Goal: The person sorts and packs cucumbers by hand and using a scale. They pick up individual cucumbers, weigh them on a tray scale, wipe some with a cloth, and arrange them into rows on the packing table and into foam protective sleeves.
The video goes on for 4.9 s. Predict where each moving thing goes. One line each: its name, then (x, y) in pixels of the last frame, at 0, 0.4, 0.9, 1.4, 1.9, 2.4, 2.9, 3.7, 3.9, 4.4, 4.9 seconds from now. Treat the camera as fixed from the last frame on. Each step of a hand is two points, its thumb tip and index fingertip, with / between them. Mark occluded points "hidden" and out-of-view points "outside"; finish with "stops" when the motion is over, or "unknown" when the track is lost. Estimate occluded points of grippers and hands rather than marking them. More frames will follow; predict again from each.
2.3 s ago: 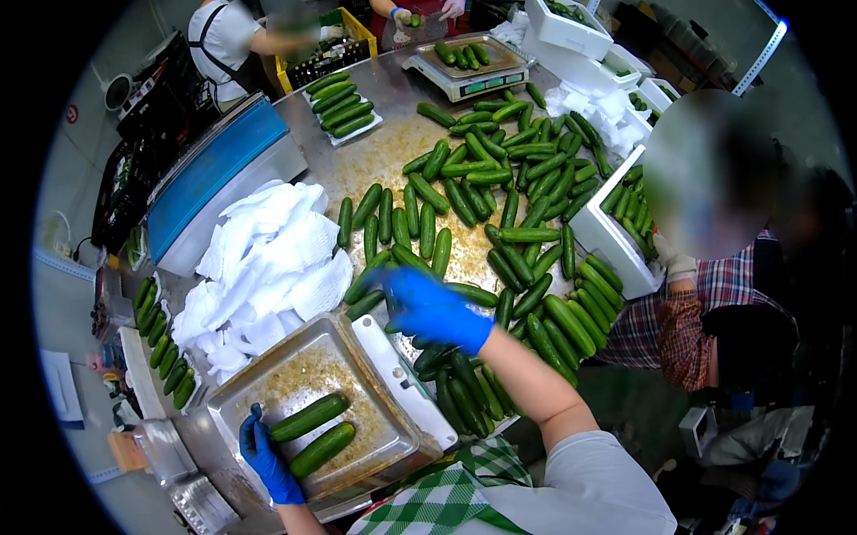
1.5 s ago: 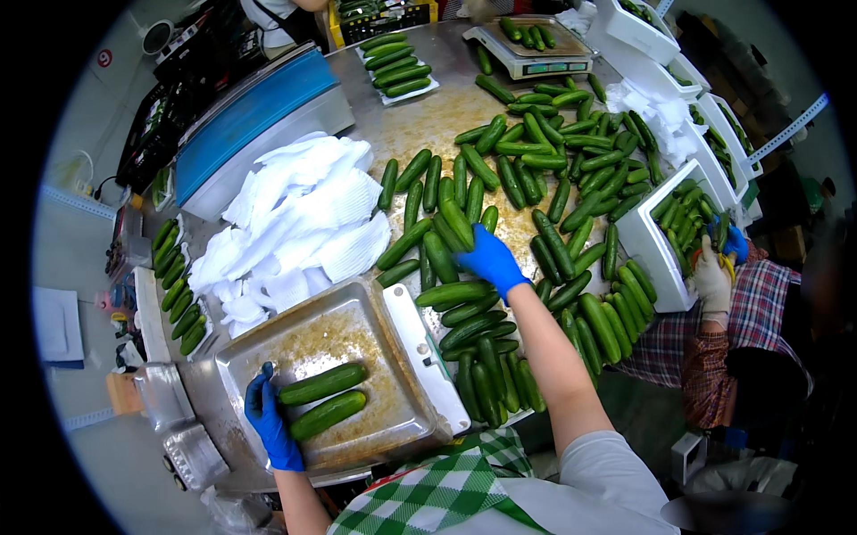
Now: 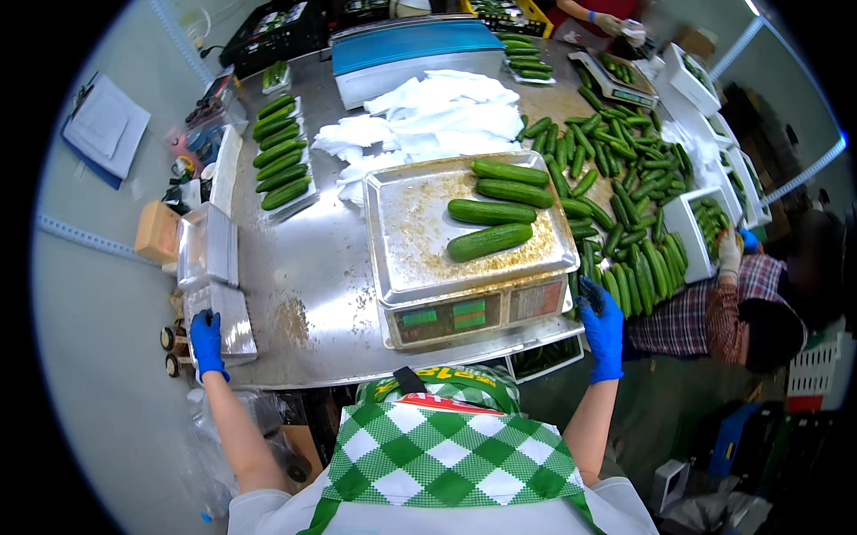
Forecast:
green cucumber: (510, 173) (510, 173) (510, 173) (510, 173) (510, 173) (510, 173) (510, 173) (503, 174) (536, 164) (599, 212) (596, 199)
green cucumber: hidden hidden hidden hidden hidden (578, 143) (589, 134) (515, 251) stops
left hand: (215, 316)/(209, 313) (217, 308)/(211, 313) (235, 305)/(232, 298) (315, 329)/(311, 314) (316, 321)/(312, 308) (314, 351)/(309, 342) (319, 333)/(313, 323) (304, 365)/(299, 355) (301, 389)/(294, 379) (309, 387)/(302, 376) (306, 375)/(300, 364)
right hand: (580, 299)/(587, 280) (557, 318)/(568, 298) (560, 308)/(570, 286) (597, 274)/(604, 256) (602, 223)/(605, 210) (563, 164)/(563, 143) (619, 148)/(607, 139) (536, 185)/(528, 162) (566, 175)/(561, 162) (615, 224)/(608, 220) (613, 218)/(608, 216)

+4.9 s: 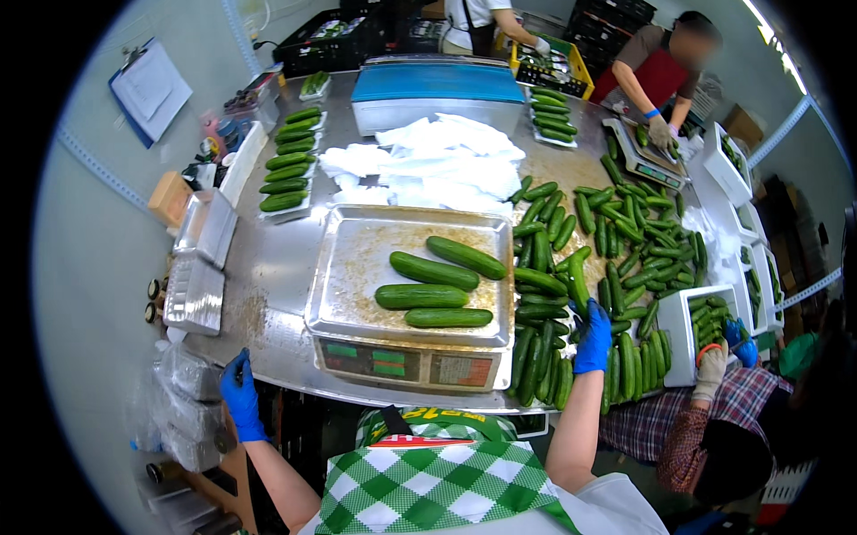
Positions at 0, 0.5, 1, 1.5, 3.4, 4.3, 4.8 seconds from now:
green cucumber: (578, 280) (530, 234) (463, 237) stops
white foam net sleeve: hidden hidden hidden hidden hidden (451, 144) (431, 182)
left hand: (245, 363)/(243, 353) (254, 338)/(253, 328) (249, 346)/(247, 337) (257, 323)/(254, 314) (233, 391)/(232, 383) (295, 261)/(286, 234) (428, 200)/(428, 169)
right hand: (592, 303)/(589, 300) (553, 260)/(554, 245) (462, 280)/(454, 253) (410, 282)/(392, 242) (473, 172)/(469, 160) (474, 148)/(470, 128) (458, 184)/(454, 168)

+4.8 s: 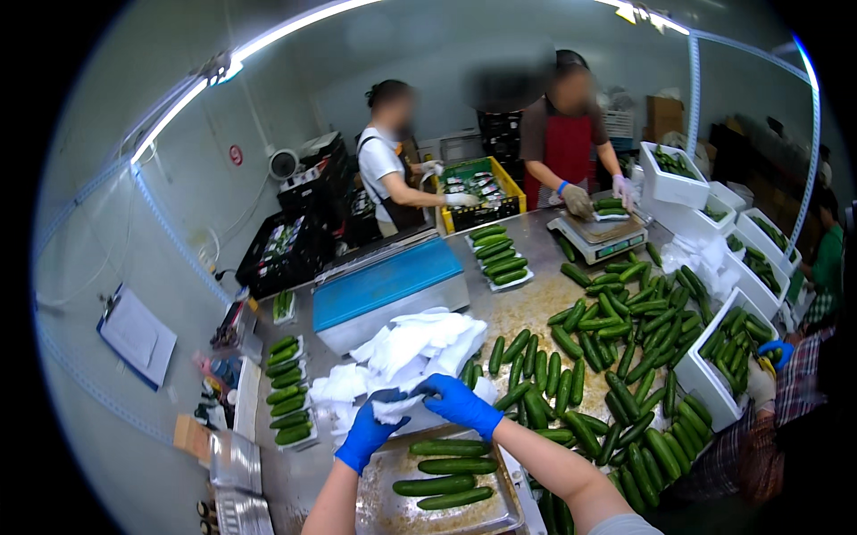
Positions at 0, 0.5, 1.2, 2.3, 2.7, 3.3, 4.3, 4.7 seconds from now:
white foam net sleeve: (400, 407) (438, 384) (498, 392) (426, 511) (321, 528) outside outside (321, 532)
left hand: (405, 422)/(394, 395) (400, 400)/(394, 389) (413, 432)/(382, 380) (380, 522)/(378, 502) outside/(293, 527) outside outside outside/(316, 530)
right hand: (424, 400)/(415, 387) (495, 370)/(489, 362) (514, 402)/(512, 393) (452, 505)/(449, 492) (425, 501)/(424, 492) (500, 456)/(463, 425) (493, 492)/(491, 469) (471, 497)/(444, 468)

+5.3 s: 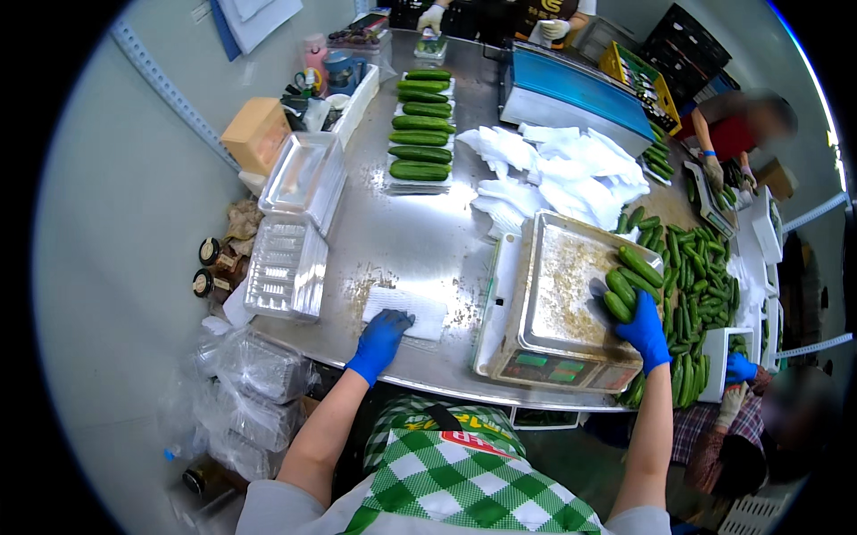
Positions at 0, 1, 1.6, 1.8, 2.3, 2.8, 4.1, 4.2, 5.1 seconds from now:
green cucumber: (623, 289) (389, 308) (390, 307) (390, 307) (390, 307) hidden hidden hidden hidden
green cucumber: (639, 282) (639, 282) (612, 280) (613, 277) (425, 324) (393, 324) hidden hidden (419, 192)
green cucumber: (640, 265) (640, 265) (618, 262) (619, 260) (416, 297) (397, 310) hidden hidden (421, 182)
green cucumber: (617, 308) (387, 321) (393, 322) (393, 322) (393, 322) hidden hidden hidden hidden
white foam net sleeve: (406, 313) (386, 314) (401, 325) (402, 319) (381, 319) (392, 324) (407, 239) (408, 227) (417, 206)
left hand: (400, 331)/(413, 321) (395, 350)/(404, 338) (391, 352)/(398, 338) (390, 350)/(396, 335) (400, 355)/(411, 340) (400, 356)/(409, 346) (414, 275)/(415, 218) (417, 259)/(415, 203) (447, 293)/(446, 260)
right hand: (616, 327)/(630, 289) (408, 325)/(409, 300) (625, 279)/(633, 248) (620, 283)/(625, 253) (435, 347)/(425, 292) (410, 337)/(413, 314) (599, 308)/(598, 309) stops

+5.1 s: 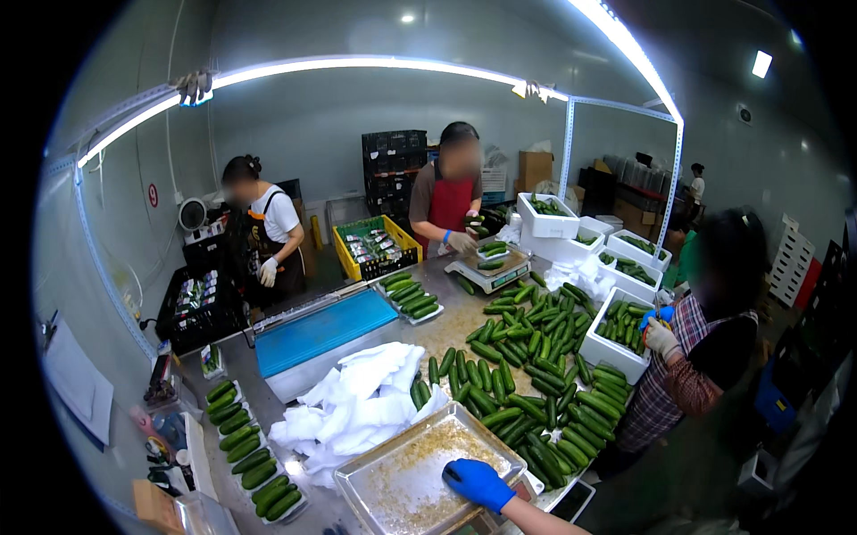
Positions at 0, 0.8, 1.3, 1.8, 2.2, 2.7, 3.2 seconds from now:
green cucumber: hidden hidden (541, 374) (541, 374) (519, 377) (523, 406) (523, 406)
left hand: outside/(334, 526) outside (342, 494)/(332, 480) (435, 480)/(439, 464) (434, 487)/(436, 472) (442, 480)/(443, 467) (441, 481)/(442, 469)
right hand: (443, 477)/(448, 474) (441, 479)/(441, 472) (568, 415)/(561, 414) (556, 383)/(555, 377) (520, 383)/(527, 367) (525, 371)/(528, 363) (537, 362)/(543, 345)

